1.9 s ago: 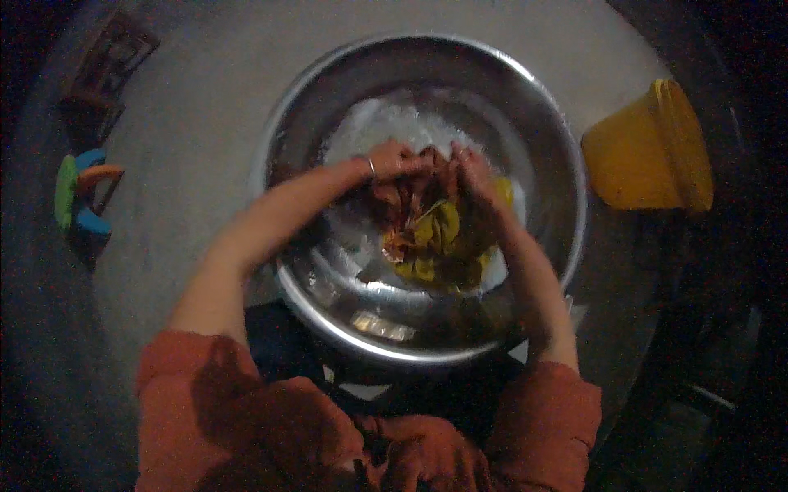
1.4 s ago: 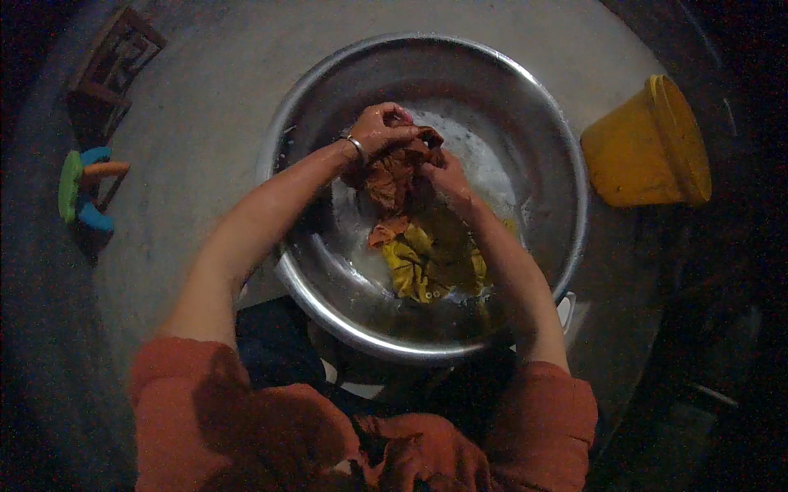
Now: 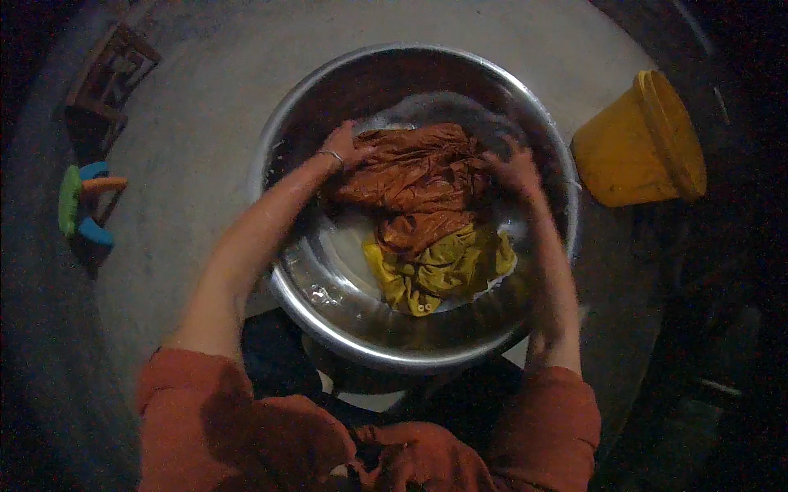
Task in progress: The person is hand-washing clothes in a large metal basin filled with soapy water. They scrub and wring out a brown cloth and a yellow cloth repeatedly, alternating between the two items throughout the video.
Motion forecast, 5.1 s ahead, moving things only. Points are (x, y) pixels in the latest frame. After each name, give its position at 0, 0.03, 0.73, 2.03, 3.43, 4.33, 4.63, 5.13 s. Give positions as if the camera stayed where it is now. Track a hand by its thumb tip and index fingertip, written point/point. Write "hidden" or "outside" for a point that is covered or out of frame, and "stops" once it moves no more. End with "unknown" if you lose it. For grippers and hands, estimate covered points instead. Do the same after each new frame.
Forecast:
brown cloth: (415, 182) (419, 180) (409, 189) (409, 177) (369, 208) (363, 205) (397, 178) (364, 205)
left hand: (375, 151)/(360, 141) (383, 157)/(368, 146) (363, 113)/(383, 126) (374, 120)/(389, 129) (364, 126)/(384, 136) (356, 135)/(375, 144) (365, 121)/(387, 136) (357, 132)/(376, 140)
right hand: (490, 160)/(506, 145) (474, 168)/(487, 150) (356, 150)/(360, 132) (455, 128)/(475, 126) (348, 148)/(353, 133) (361, 136)/(367, 128) (436, 132)/(458, 126) (351, 151)/(359, 137)

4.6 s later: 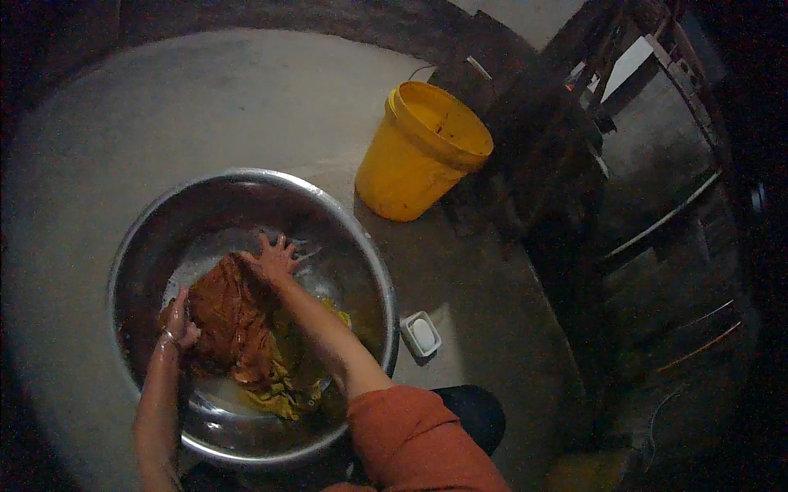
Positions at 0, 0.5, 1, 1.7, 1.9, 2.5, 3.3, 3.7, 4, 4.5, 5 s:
brown cloth: (233, 317) (222, 354) (230, 328) (233, 320) (218, 346) (231, 319) (228, 313) (224, 336) (216, 324) (207, 320) (171, 314)
left hand: (183, 283)/(206, 285) (182, 293)/(199, 291) (188, 280)/(217, 285) (185, 286)/(204, 291) (176, 289)/(200, 290) (187, 290)/(205, 294) (180, 289)/(200, 289) (178, 294)/(196, 296) (189, 291)/(198, 284) (185, 285)/(181, 264) (157, 298)/(151, 271)
right hand: (242, 260)/(255, 244) (186, 317)/(186, 301) (228, 290)/(231, 272) (243, 260)/(259, 246) (200, 313)/(199, 293) (241, 257)/(255, 244) (239, 254)/(256, 244) (177, 340)/(173, 318) (204, 255)/(216, 255) (206, 313)/(206, 292) (167, 276)/(171, 254)

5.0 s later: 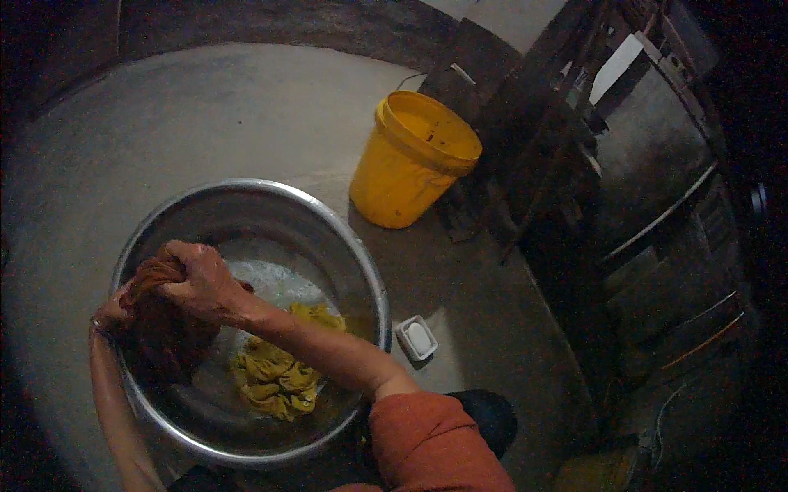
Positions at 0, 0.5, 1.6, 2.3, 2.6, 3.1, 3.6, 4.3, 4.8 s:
brown cloth: (170, 322) (216, 308) (237, 321) (233, 327) (236, 340) (229, 332) (225, 339) (231, 327) (236, 317)
left hand: (157, 308)/(151, 283) (179, 307)/(162, 285) (193, 281)/(213, 284) (196, 283)/(213, 285) (187, 282)/(209, 285) (193, 288)/(213, 287) (180, 292)/(199, 295) (194, 278)/(217, 286) (190, 273)/(211, 282)
right hand: (166, 287)/(168, 267) (242, 272)/(254, 245) (239, 256)/(249, 249) (225, 258)/(235, 254) (210, 300)/(210, 286) (220, 267)/(229, 260) (175, 336)/(175, 327) (185, 334)/(185, 327) (251, 247)/(265, 242)

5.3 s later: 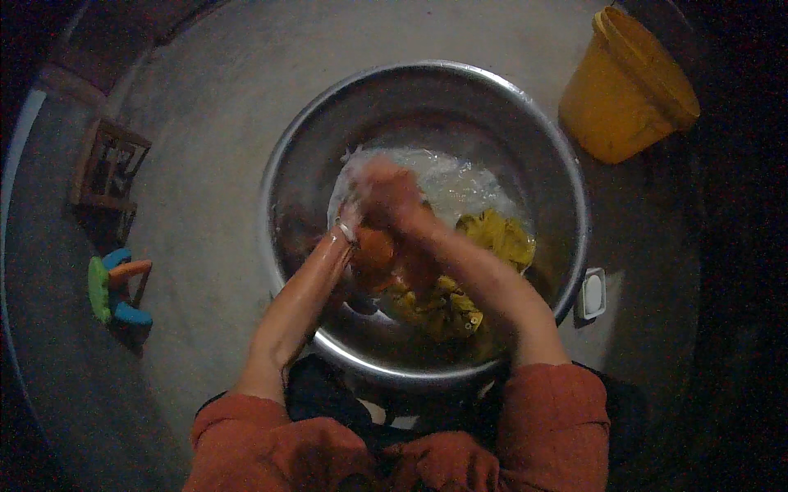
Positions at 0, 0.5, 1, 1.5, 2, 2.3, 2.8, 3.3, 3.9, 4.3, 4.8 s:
brown cloth: (388, 250) (390, 221) (411, 209) (410, 224) (398, 264) (414, 235) (395, 270) (395, 234) (423, 256) (410, 228) (405, 233)
left hand: (370, 170)/(394, 173) (366, 171)/(359, 169) (353, 221)/(346, 216) (387, 192)/(387, 174) (389, 177)/(402, 186) (394, 173)/(408, 183) (373, 190)/(382, 190) (383, 169)/(383, 175) (416, 215)/(406, 201) (387, 123)/(384, 118) (408, 277)/(406, 257)
right hand: (368, 179)/(375, 178) (404, 214)/(401, 197) (467, 123)/(474, 115) (470, 144)/(473, 153) (361, 226)/(368, 219) (439, 153)/(454, 150) (362, 214)/(367, 206) (405, 220)/(398, 195) (479, 280)/(470, 263) (444, 224)/(441, 203) (427, 220)/(424, 205)

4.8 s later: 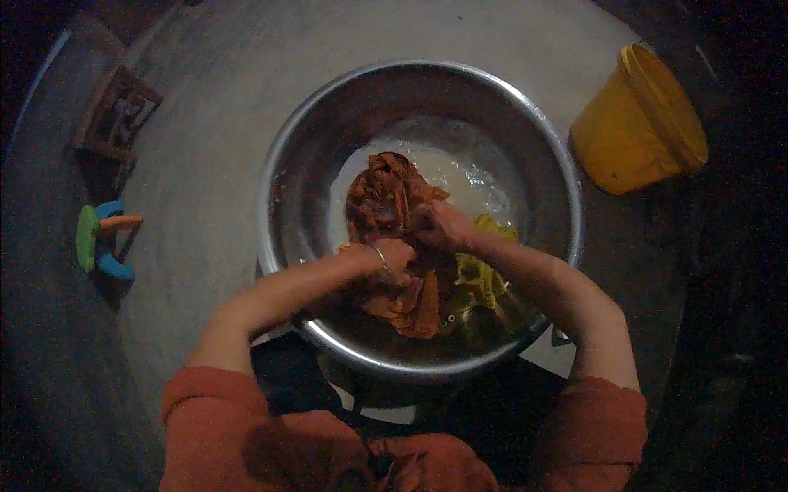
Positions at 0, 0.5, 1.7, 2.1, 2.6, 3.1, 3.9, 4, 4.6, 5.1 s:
brown cloth: (398, 240) (371, 239) (389, 287) stops
yellow cloth: (480, 273) (440, 274) (423, 178) (400, 175) (402, 201) (400, 187) (402, 183) (400, 185) (404, 192) (397, 184)
left hand: (400, 284)/(398, 263) (420, 223)/(432, 189) (368, 196)/(352, 177) (401, 191)/(411, 149) (382, 198)/(369, 178) (386, 171)/(389, 166) (374, 164)/(390, 171) (370, 161)/(394, 169) (387, 167)/(381, 172) (366, 162)/(394, 168)
right hand: (419, 230)/(416, 214) (465, 261)/(458, 236) (491, 157)/(490, 148) (413, 205)/(414, 177) (466, 175)/(479, 149) (455, 171)/(472, 160) (445, 157)/(457, 160) (409, 174)/(417, 168) (469, 151)/(486, 148) (346, 196)/(353, 191)

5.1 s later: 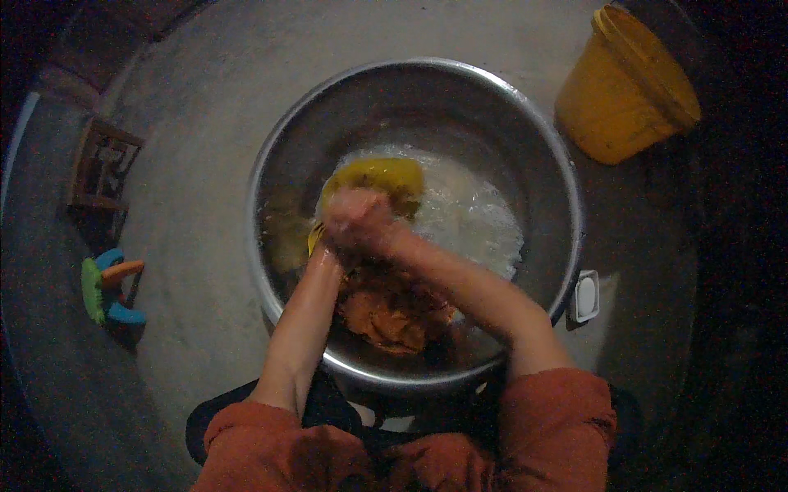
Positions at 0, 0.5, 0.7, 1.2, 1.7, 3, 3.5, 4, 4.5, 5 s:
yellow cloth: (372, 194) (383, 202) (360, 200) (393, 199) (364, 228) (388, 188) (393, 176) (396, 194) (397, 202) (397, 217)
left hand: (347, 173)/(380, 175) (355, 167)/(373, 168) (358, 199)/(364, 181) (363, 173)/(378, 180) (351, 173)/(387, 175) (363, 163)/(384, 179) (351, 161)/(390, 152) (368, 186)/(348, 169) (369, 172)/(385, 172) (375, 176)/(395, 179)
right hand: (330, 214)/(337, 208) (395, 178)/(404, 165) (330, 239)/(328, 226) (430, 161)/(455, 145) (354, 172)/(357, 168) (381, 161)/(380, 157) (413, 180)/(405, 168) (456, 159)/(472, 145) (420, 177)/(434, 163) (425, 145)/(437, 143)

